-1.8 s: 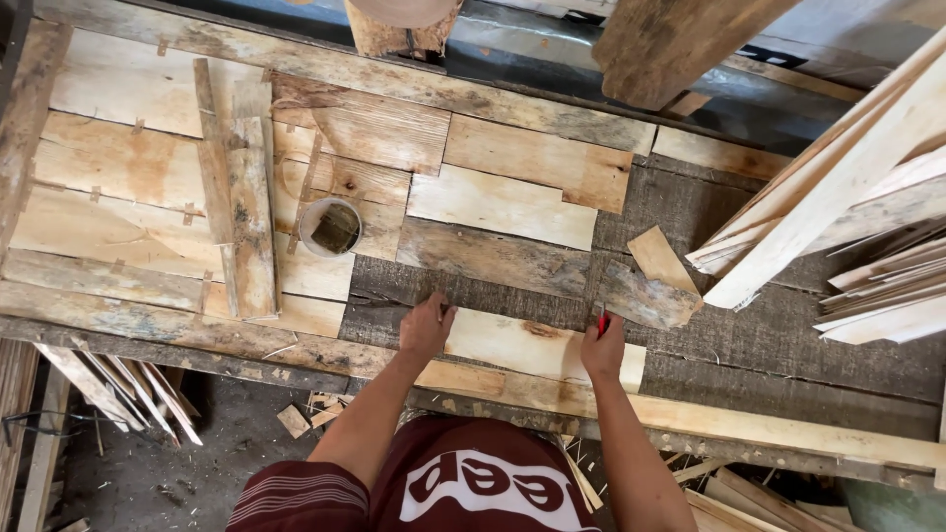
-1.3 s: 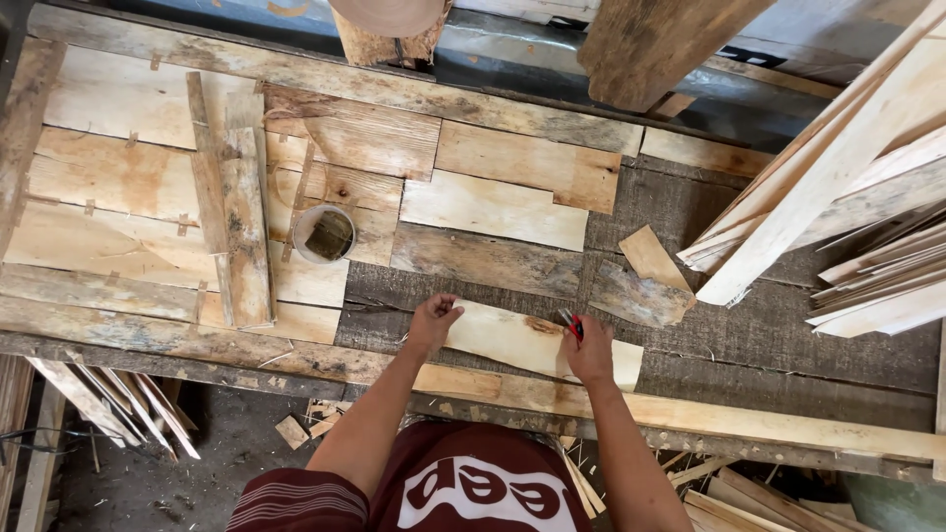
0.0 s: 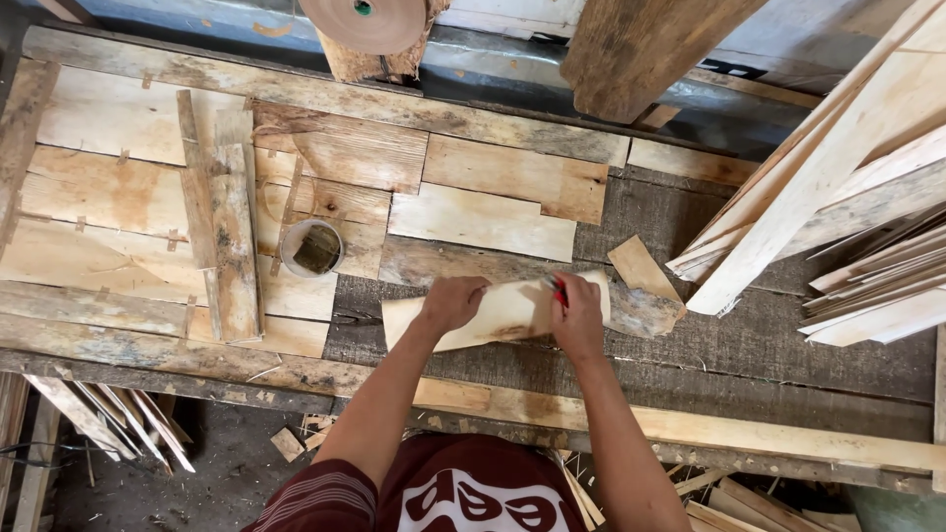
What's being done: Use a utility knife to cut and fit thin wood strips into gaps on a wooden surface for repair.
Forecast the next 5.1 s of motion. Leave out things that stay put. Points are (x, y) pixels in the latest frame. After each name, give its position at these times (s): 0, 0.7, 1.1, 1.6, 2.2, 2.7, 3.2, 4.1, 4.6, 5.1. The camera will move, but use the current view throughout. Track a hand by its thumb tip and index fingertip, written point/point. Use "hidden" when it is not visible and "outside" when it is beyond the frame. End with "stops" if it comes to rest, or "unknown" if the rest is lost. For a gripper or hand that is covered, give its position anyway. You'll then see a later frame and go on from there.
pale wood veneer strip with a knot: (497, 312) (486, 250) (481, 240) (479, 238) (478, 241) (479, 242) (479, 238) (480, 236) (488, 238) (458, 197)
red utility knife: (559, 291) (531, 287) (521, 276) (530, 269) (529, 232) (523, 186) (523, 192) (521, 235) (527, 228) (550, 195)
left hand: (482, 285)/(487, 282) (469, 270)/(467, 243) (470, 255)/(471, 233) (487, 241)/(492, 212) (486, 251)/(493, 212) (487, 249)/(492, 207) (487, 248)/(492, 207) (470, 236)/(462, 215) (449, 233)/(465, 212) (453, 209)/(463, 197)
right hand: (556, 289)/(560, 276) (513, 277)/(516, 278) (505, 270)/(507, 273) (517, 261)/(521, 262) (527, 231)/(529, 222) (517, 194)/(531, 170) (515, 196)/(527, 178) (513, 244)/(522, 244) (516, 236)/(517, 237) (532, 202)/(538, 200)

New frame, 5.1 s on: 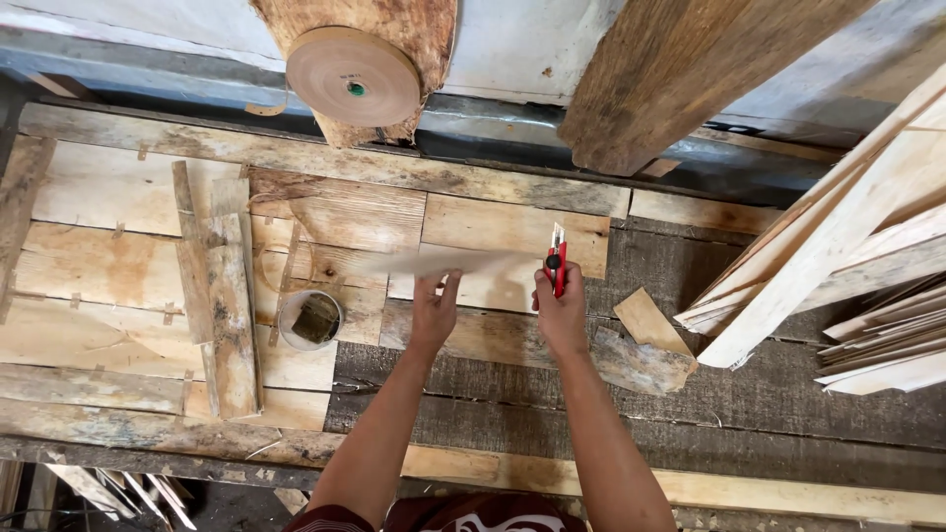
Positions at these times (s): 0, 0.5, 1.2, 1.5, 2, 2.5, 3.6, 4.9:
pale wood veneer strip with a knot: (461, 265) (479, 293) stops
red utility knife: (556, 266) (519, 304) (519, 291) (519, 269) (506, 241) (504, 238) (504, 247) (501, 272)
left hand: (456, 277)/(466, 265) (464, 290)/(453, 279) (487, 284)/(493, 250) stops
right hand: (538, 273)/(543, 270) (505, 317)/(516, 316) (513, 298)/(521, 292) (517, 280)/(524, 259) (508, 254)/(518, 225) (502, 254)/(514, 225) (500, 274)/(512, 237) (499, 301)/(510, 264)

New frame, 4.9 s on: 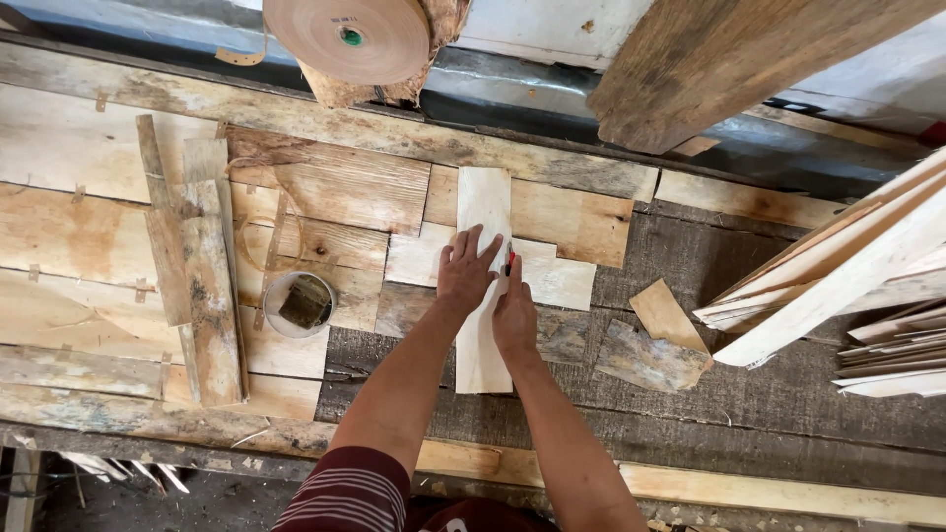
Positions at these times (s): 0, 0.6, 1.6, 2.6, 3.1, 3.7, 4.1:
pale wood veneer strip with a knot: (485, 281) (484, 277) (475, 270) (474, 266) stops
red utility knife: (510, 263) (509, 257) (500, 262) (500, 274) (500, 278) (499, 290) (500, 303)
left hand: (495, 275)/(499, 235) (489, 302)/(490, 268) (477, 300)/(481, 263) (476, 296)/(481, 259) stops
right hand: (507, 294)/(521, 254) (502, 287)/(520, 249) (495, 291)/(513, 255) (493, 303)/(511, 266) (496, 307)/(512, 271) (495, 322)/(511, 285) (497, 336)/(512, 298)

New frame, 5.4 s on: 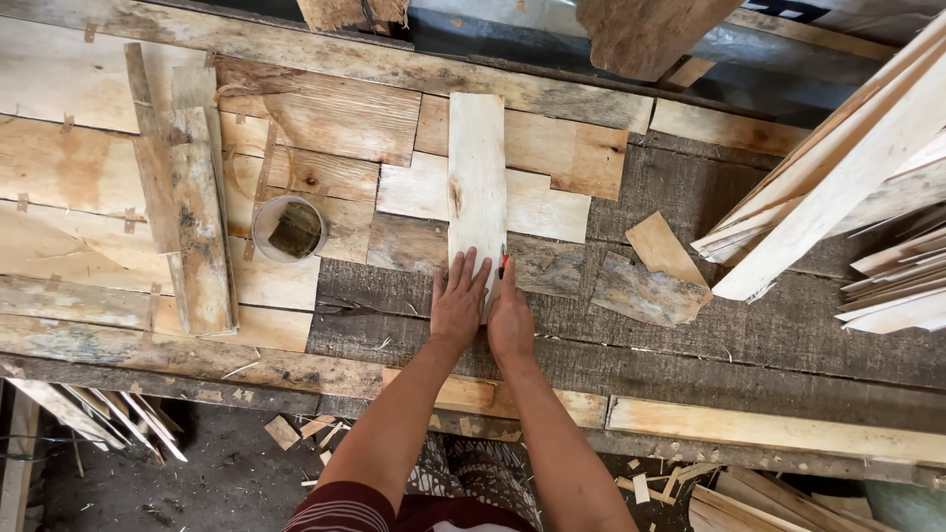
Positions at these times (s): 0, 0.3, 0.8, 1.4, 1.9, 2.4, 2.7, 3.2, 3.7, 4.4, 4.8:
red utility knife: (504, 265) (502, 273) (502, 289) (504, 303) (505, 315) (505, 333) (509, 346) (547, 332) (523, 270) (511, 225) (536, 293)
left hand: (484, 292)/(488, 258) (483, 291)/(487, 258) (483, 290)/(487, 256) (488, 292)/(487, 258) (487, 291)/(487, 256) (487, 291)/(488, 257) (488, 290)/(489, 256) (489, 293)/(489, 258) (487, 293)/(488, 254) (486, 292)/(484, 252) (467, 229)/(436, 208)
right hand: (501, 294)/(516, 257) (497, 303)/(513, 265) (499, 320)/(514, 281) (498, 339)/(515, 297) (498, 353)/(516, 311) (500, 377)/(518, 329) (501, 384)/(519, 341) (545, 344)/(548, 340) (522, 284)/(530, 263) (501, 218)/(512, 199) (506, 229)/(503, 227)

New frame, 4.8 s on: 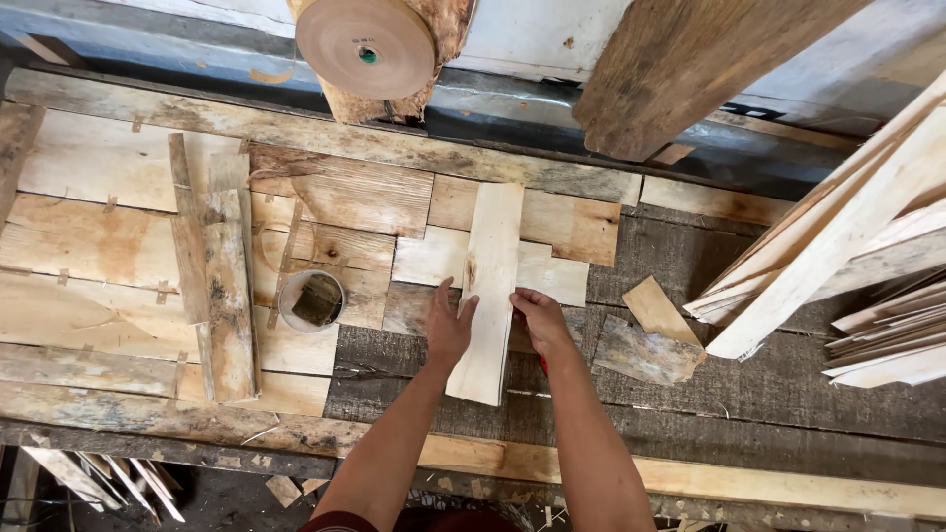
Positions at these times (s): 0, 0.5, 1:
pale wood veneer strip with a knot: (489, 293) (484, 310) (488, 325)
red utility knife: (541, 355) (528, 341) (527, 336)
left hand: (476, 299)/(447, 277) (481, 316)/(463, 295) (483, 330)/(467, 303)

